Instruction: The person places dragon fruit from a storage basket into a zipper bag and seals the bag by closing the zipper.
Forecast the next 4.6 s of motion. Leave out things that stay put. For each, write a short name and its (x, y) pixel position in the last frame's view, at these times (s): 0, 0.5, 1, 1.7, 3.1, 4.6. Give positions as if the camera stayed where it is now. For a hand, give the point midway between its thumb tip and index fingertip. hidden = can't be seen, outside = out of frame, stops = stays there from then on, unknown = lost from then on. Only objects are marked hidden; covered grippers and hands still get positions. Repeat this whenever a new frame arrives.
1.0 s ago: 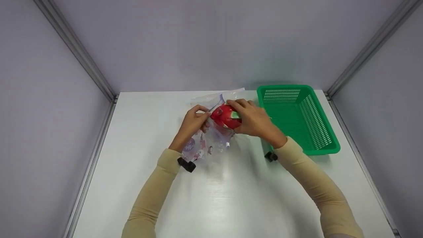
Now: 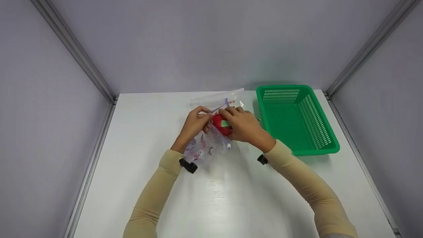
red dragon fruit: (222, 124) (217, 134) (211, 141) (209, 147) stops
right hand: (224, 123) (220, 129) (217, 132) (218, 139) (221, 136) (222, 155)

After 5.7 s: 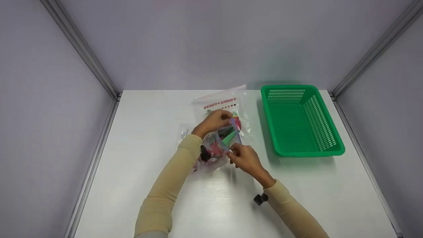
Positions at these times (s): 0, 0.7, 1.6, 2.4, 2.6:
printed clear bag with purple zipper: (213, 144) (213, 146) (216, 142) (220, 136) (221, 134)
left hand: (232, 120) (224, 113) (214, 106) (203, 101) (198, 101)
right hand: (228, 152) (234, 148) (243, 135) (252, 123) (256, 120)

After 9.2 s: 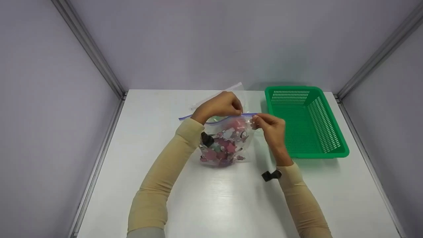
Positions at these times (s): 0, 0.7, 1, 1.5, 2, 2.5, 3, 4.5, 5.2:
left hand: (242, 114) (237, 114) (235, 114) (232, 114) (230, 114) (227, 114) (222, 115) (213, 114) (209, 114)

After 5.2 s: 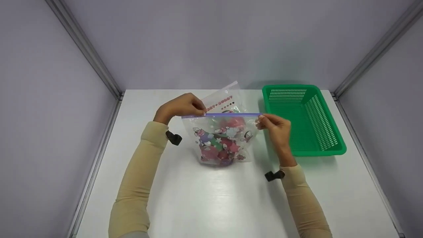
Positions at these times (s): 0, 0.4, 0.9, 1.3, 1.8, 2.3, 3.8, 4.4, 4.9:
left hand: (206, 113) (204, 114) (202, 113) (199, 113) (195, 113) (192, 113) (198, 136) (206, 143) (209, 142)
right hand: (260, 116) (260, 115) (261, 116) (262, 116) (263, 115) (263, 115) (264, 116) (264, 118) (254, 130)

